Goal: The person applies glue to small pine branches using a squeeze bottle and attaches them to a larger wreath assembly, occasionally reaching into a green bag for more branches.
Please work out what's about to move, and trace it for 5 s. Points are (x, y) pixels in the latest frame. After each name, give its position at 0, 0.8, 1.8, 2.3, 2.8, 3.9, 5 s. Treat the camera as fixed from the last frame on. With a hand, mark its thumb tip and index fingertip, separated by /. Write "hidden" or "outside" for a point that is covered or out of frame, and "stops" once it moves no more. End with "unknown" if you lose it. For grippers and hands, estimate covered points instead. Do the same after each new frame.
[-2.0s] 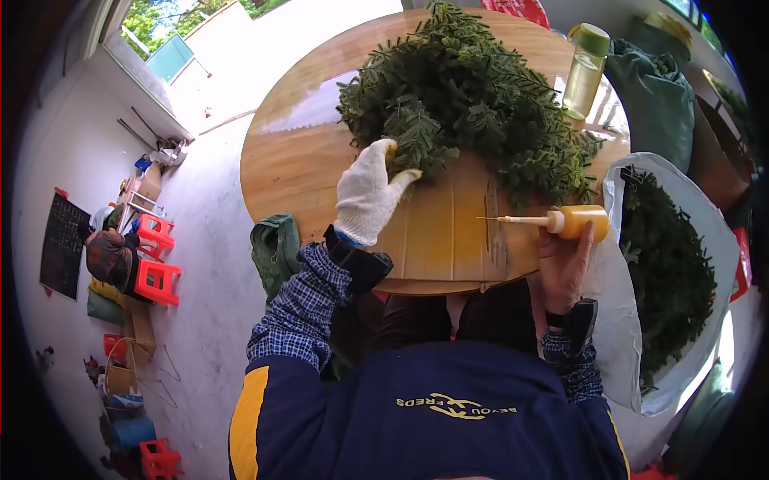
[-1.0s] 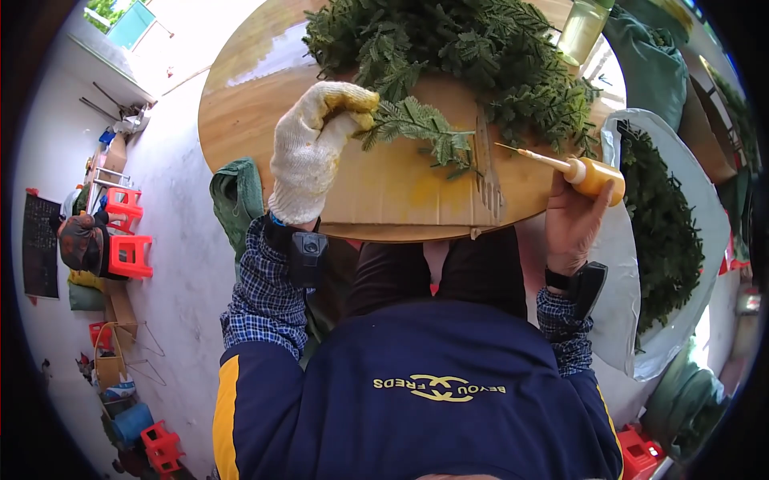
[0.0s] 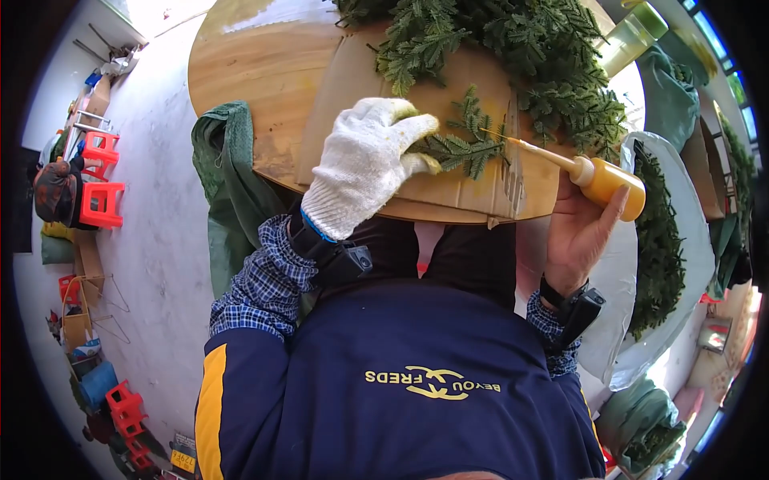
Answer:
yellow glue squeeze bottle: (607, 186) (598, 174) (616, 190) (565, 148) (517, 141) (524, 155) (541, 143)
small pine sprig: (447, 151) (437, 138) (441, 138) (408, 132) (400, 142) stops
left hand: (417, 149)/(428, 113) (405, 121)/(400, 96) (409, 141)/(425, 116) (394, 99)/(393, 91) (382, 113)/(373, 104) (394, 152)/(378, 115) (394, 157)/(378, 119)

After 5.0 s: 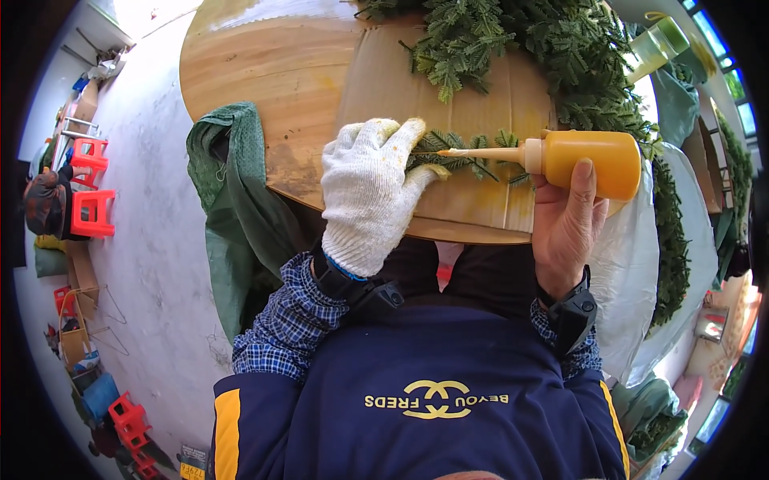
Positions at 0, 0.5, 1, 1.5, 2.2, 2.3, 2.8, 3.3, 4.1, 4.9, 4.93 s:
yellow glue squeeze bottle: (588, 163) (598, 175) (608, 186) (613, 201) (623, 212) (622, 215) (616, 212) (609, 207) (606, 206) (615, 214) (615, 214)
small pine sprig: (447, 152) (448, 154) (444, 152) (441, 152) (444, 152) (452, 153) (449, 151) (445, 154) (447, 156) (321, 78) (312, 75)
left hand: (433, 171)/(418, 129) (434, 172)/(416, 132) (431, 170)/(414, 133) (425, 168)/(414, 130) (429, 148)/(428, 114) (451, 148)/(453, 122) (460, 160)/(449, 137) (454, 180)/(454, 136) (458, 182)/(456, 139) (344, 105)/(328, 74) (324, 92)/(307, 62)

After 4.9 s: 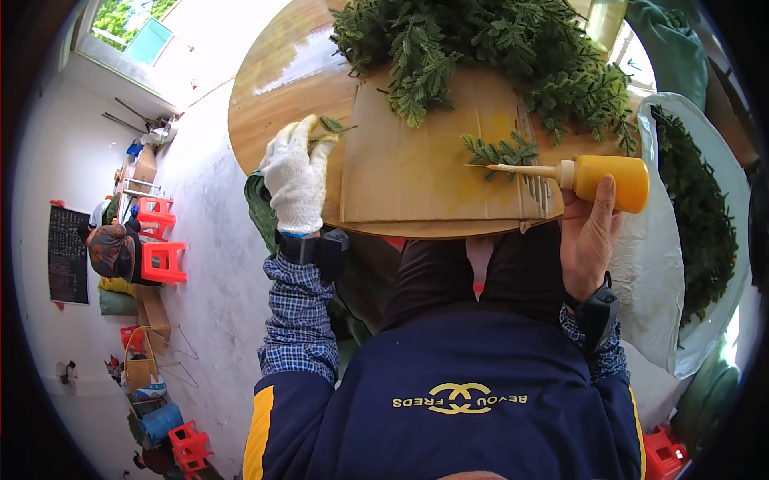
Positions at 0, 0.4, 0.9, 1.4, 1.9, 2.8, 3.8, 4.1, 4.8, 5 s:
yellow glue squeeze bottle: (608, 182) (642, 190) (640, 189) (561, 146) (536, 147) (522, 139) (572, 128) (564, 129) (590, 131) (600, 134)
small pine sprig: (500, 154) (500, 154) (474, 162) (458, 153) (442, 149) (444, 158) (455, 153) stops
left hand: (332, 142)/(314, 123) (471, 160)/(479, 127) (456, 158)/(457, 144) (440, 153)/(432, 138) (424, 171)/(409, 147) (432, 172)/(429, 155) (444, 173)/(429, 146) stops
right hand: (610, 183)/(603, 164) (647, 189)/(637, 168) (652, 191)/(632, 167) (580, 143)/(546, 128) (551, 141)/(521, 130) (539, 130)/(508, 123) (573, 128)/(569, 108) (562, 132)/(560, 110) (583, 134)/(586, 110) (594, 135)/(595, 115)

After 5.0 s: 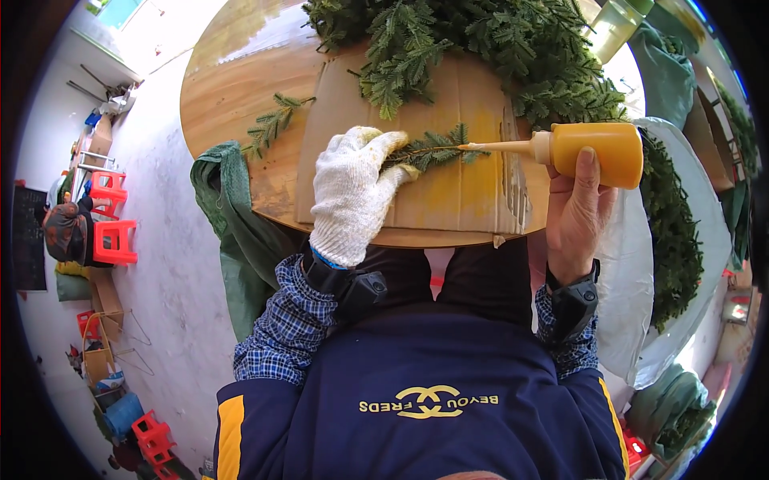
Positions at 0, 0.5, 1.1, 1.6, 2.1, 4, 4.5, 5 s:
yellow glue squeeze bottle: (594, 154) (608, 164) (592, 149) (597, 148) (602, 171) hidden (583, 173) (588, 173)
small pine sprig: (430, 150) (436, 148) (433, 149) (431, 148) (363, 125) (260, 94) stops
small pine sprig: hidden hidden hidden hidden hidden hidden (378, 33) (393, 32)
left hand: (411, 171)/(399, 140) (401, 170)/(395, 140) (409, 171)/(397, 140) (412, 167)/(401, 137) (349, 143)/(335, 123) (397, 67)/(404, 50) (327, 18)/(328, 11) (347, 28)/(352, 25)
right hand: (588, 154)/(591, 132) (606, 165)/(606, 144) (598, 150)/(588, 128) (599, 148)/(595, 128) (612, 170)/(596, 151) unknown

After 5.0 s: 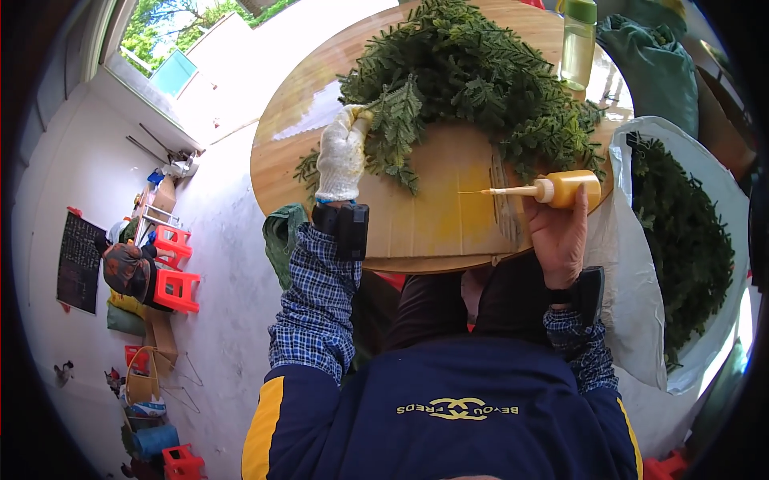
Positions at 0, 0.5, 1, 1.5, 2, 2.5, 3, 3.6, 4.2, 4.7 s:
yellow glue squeeze bottle: (572, 190) (541, 169) (561, 182) (560, 185) (585, 191) (602, 201) stops
small pine sprig: (399, 115) (459, 190) (499, 180) (487, 190) (451, 209) (455, 209) (460, 195) (465, 198) (444, 190) (449, 196)
left hand: (366, 117)/(370, 114) (441, 169)/(445, 165) (376, 122)/(368, 110) (477, 208)/(469, 177) (422, 190)/(426, 181) (440, 217)/(438, 197) (433, 205)/(432, 183) (450, 213)/(447, 192) (434, 209)/(425, 184) (431, 206)/(430, 191)
right hand: (584, 190)/(559, 175) (560, 167)/(521, 153) (581, 180)/(545, 164) (582, 183)/(548, 166) (603, 193)/(577, 172) (616, 201)/(595, 180) (619, 199)/(596, 179) (618, 201)/(597, 181) (618, 201)/(596, 182) (622, 196)/(596, 176)

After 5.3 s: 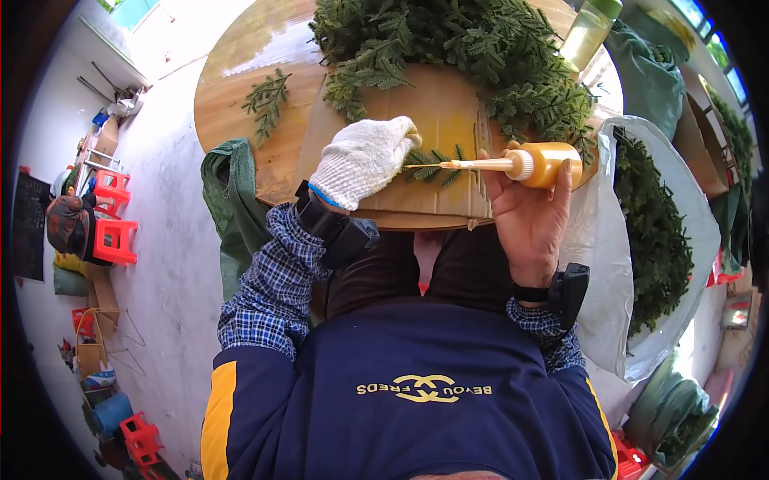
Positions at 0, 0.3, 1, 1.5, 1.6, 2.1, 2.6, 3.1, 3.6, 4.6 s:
yellow glue squeeze bottle: (548, 166) (514, 160) (513, 163) (573, 167) (567, 167) (543, 159) (561, 166) (578, 173) (603, 188) (560, 162)
left hand: (415, 143)/(409, 138) (405, 144)/(402, 137) (415, 175)/(404, 150) (418, 178)/(405, 150) (419, 179)/(405, 150) (419, 179)/(406, 151) (414, 177)/(404, 150) (412, 177)/(404, 151) (412, 176)/(403, 151) (418, 176)/(406, 149)
right hand: (569, 167)/(537, 143) (536, 158)/(504, 141) (534, 161)/(503, 143) (581, 170)/(563, 144) (574, 170)/(561, 144) (539, 161)/(540, 134) unknown

